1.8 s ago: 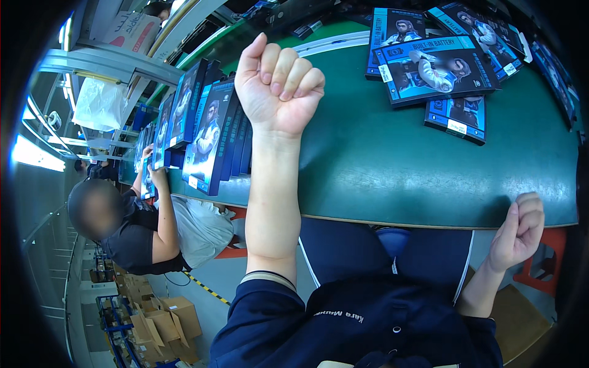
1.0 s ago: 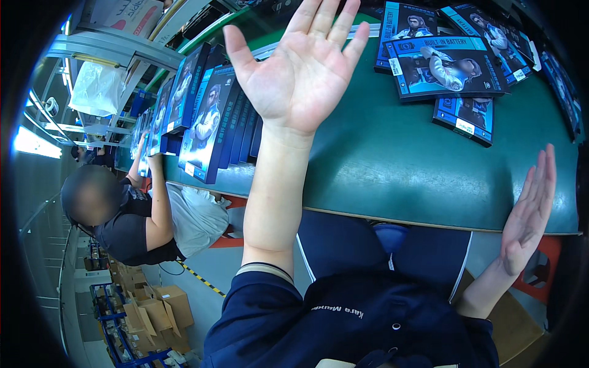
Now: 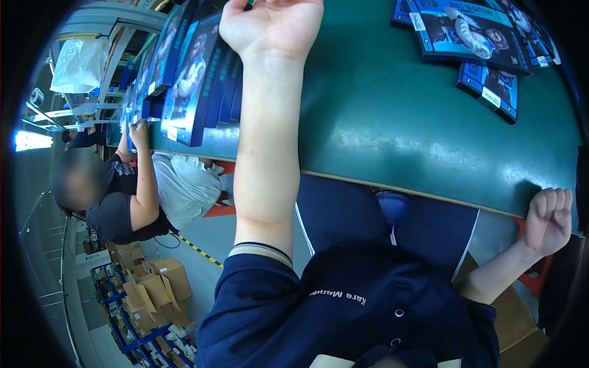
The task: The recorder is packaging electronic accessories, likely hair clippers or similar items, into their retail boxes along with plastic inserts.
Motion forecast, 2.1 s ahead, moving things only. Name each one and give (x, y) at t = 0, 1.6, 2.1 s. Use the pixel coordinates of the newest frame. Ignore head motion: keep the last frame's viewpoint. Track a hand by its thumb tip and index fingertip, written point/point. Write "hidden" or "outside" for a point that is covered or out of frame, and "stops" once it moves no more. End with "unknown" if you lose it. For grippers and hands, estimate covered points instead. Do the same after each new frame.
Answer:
left hand: outside outside/(389, 9) outside/(410, 12)

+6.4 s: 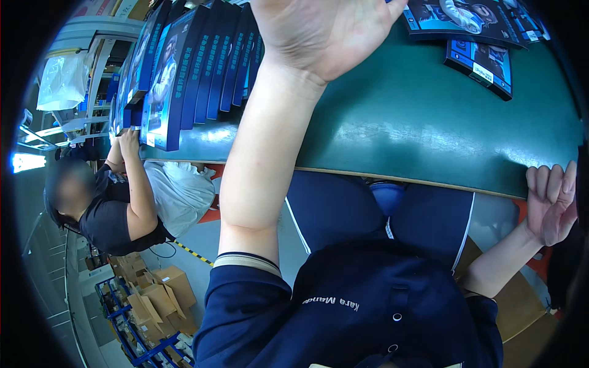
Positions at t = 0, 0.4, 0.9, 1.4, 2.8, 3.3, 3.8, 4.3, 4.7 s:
blue battery retail box: (479, 63) (479, 63) (479, 63) (479, 63) (457, 129) (447, 180) (514, 183) (538, 309) (526, 317)
black plastic tray with bagged battery: hidden hidden hidden hidden (576, 179) (537, 180) (534, 149) (562, 169) (563, 238)
left hand: outside outside outside (439, 81)/(460, 52) (454, 148)/(473, 82) (437, 140)/(451, 96) (446, 189)/(484, 80) (461, 252)/(543, 123) (466, 253)/(552, 139)
right hand: (577, 212)/(564, 188) (573, 177)/(559, 179) (579, 183)/(573, 157) (579, 155)/(575, 147) (573, 202)/(579, 204) (556, 215)/(573, 184) (557, 177)/(563, 150) (570, 213)/(580, 182) unknown

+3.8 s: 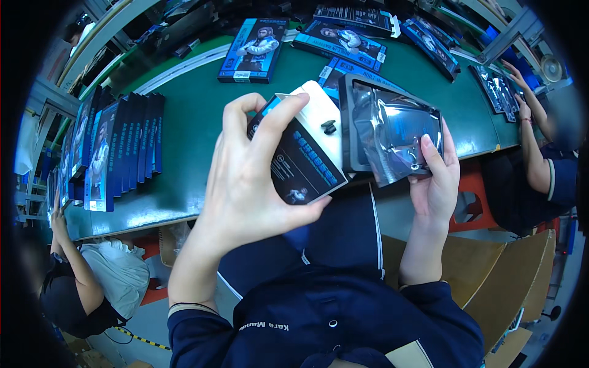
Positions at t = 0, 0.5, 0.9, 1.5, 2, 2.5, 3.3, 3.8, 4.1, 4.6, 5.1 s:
blue battery retail box: (290, 152) (294, 188) (296, 202) (265, 148) (272, 176) (272, 170) (286, 180) (290, 162) (282, 154) (261, 137) (256, 152)
black plastic tray with bagged battery: (393, 129) (425, 127) (425, 169) (274, 132) (281, 154) (286, 173) (296, 169) (302, 166) (298, 153) hidden hidden
left hand: (306, 194)/(295, 101) (333, 234)/(312, 102) (341, 233)/(330, 106) (353, 208)/(171, 97) (356, 229)/(227, 137) (355, 224)/(224, 154) (360, 228)/(242, 154) (358, 216)/(238, 149) (349, 198)/(236, 140) (250, 130)/(204, 105) (241, 150)/(211, 134)
right hand: (424, 137)/(431, 113) (453, 152)/(460, 124) (448, 168)/(490, 90) (322, 224)/(323, 170) (326, 143)/(277, 122) (309, 153)/(270, 133) (308, 152)/(282, 141) (308, 111)/(274, 118) (365, 103)/(317, 77) (316, 134)/(332, 105) (285, 180)/(336, 151)

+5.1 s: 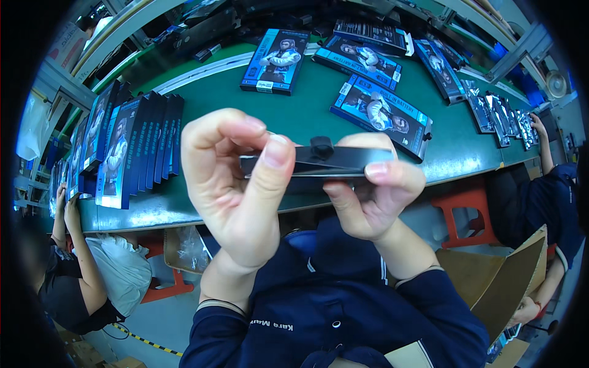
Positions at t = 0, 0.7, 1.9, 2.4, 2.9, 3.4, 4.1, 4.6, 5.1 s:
blue battery retail box: (315, 166) (208, 141) (219, 159) stops
blue battery retail box: (381, 115) (385, 118) (367, 173) (356, 189) (378, 149) (381, 126) (323, 138) (235, 149) (235, 149)
blue battery retail box: (275, 61) (275, 61) (275, 61) (275, 61) (275, 61) (275, 61) (275, 57) (325, 164) (324, 187)
black plastic tray with bagged battery: (478, 107) (478, 107) (411, 161) (447, 154) (396, 145) hidden hidden hidden hidden
black plastic tray with bagged battery: hidden hidden (499, 122) (499, 122) (499, 122) (499, 122) (499, 122) (499, 122) (481, 155)
left hand: (289, 160)/(261, 143) (241, 164)/(214, 128) (371, 207)/(377, 103) (376, 213)/(373, 91) (400, 195)/(313, 113) (327, 97)/(311, 82) (327, 197)/(296, 98) (331, 212)/(331, 156) (343, 196)/(347, 140)
right hand: (316, 190)/(368, 168) (380, 145)/(407, 109) (440, 152)/(440, 127) (482, 146)/(501, 91) (420, 165)/(406, 79) (407, 132)/(417, 107) (295, 64)/(284, 62) (418, 117)/(421, 105) (492, 161)/(496, 165)

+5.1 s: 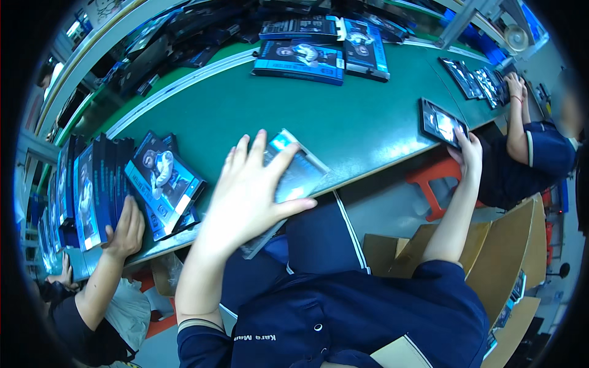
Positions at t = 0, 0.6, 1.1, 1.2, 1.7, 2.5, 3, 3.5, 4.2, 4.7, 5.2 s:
blue battery retail box: (276, 191) (283, 203) (283, 186) (284, 188) (234, 177) (174, 121) (159, 170) stops
blue battery retail box: (299, 61) (299, 61) (299, 61) (299, 61) (299, 61) (299, 61) (242, 130) (285, 161) (276, 152) (251, 169) (260, 110)
black plastic tray with bagged battery: (444, 124) (376, 124) (349, 127) (331, 128) hidden hidden hidden hidden hidden hidden hidden
black plastic tray with bagged battery: (459, 78) (459, 78) (459, 78) (459, 78) (459, 78) (459, 78) (459, 78) (440, 74) (343, 131) (368, 147) (257, 112)
left hand: (291, 197)/(283, 142) (323, 239)/(276, 105) (340, 204)/(252, 82) (353, 211)/(208, 86) (225, 181)/(186, 149) (213, 148)/(155, 100) (250, 156)/(211, 115) (249, 158)/(253, 154) (303, 189)/(275, 106) (294, 216)/(260, 99) (331, 151)/(196, 79)
right hand: (455, 127)/(462, 131) (412, 125)/(415, 101) (374, 133)/(393, 52) (362, 156)/(383, 78) (272, 165)/(277, 133) (263, 85)/(271, 44) (290, 158)/(289, 124) (446, 81)/(453, 89) (376, 134)/(380, 106) (413, 123)/(437, 59) (322, 148)/(313, 127)

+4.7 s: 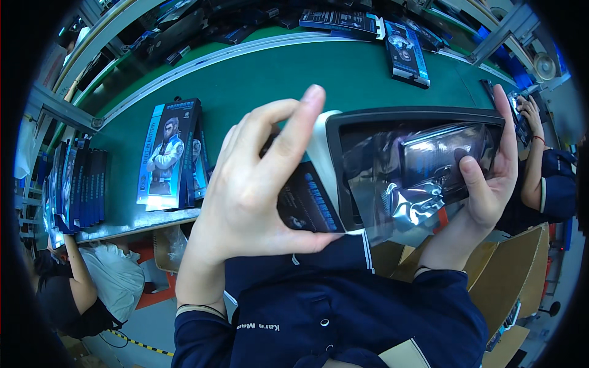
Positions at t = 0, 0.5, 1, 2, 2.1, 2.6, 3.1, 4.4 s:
blue battery retail box: (299, 189) (333, 117) (301, 105) (166, 149) stops
blue battery retail box: (406, 53) (406, 53) (406, 53) (296, 152) (299, 153) (291, 150) (283, 148) (318, 114)
black plastic tray with bagged battery: (414, 167) (316, 115) hidden hidden hidden hidden hidden hidden
black plastic tray with bagged battery: hidden (488, 93) (488, 93) (488, 93) (488, 93) (487, 100) (434, 133) (309, 111)
left hand: (323, 230)/(309, 93) (377, 167)/(234, 56) (257, 76)/(237, 65) (304, 193)/(327, 131) (310, 187)/(336, 140) (317, 160)/(315, 109) (319, 170)/(316, 113) (366, 166)/(254, 82)
right hand: (466, 153)/(496, 88) (379, 169)/(372, 142) (340, 87)/(354, 60) (379, 153)/(373, 137) (396, 139)/(387, 123) (493, 110)/(503, 111) (463, 138)/(481, 119) (363, 139)/(339, 81)

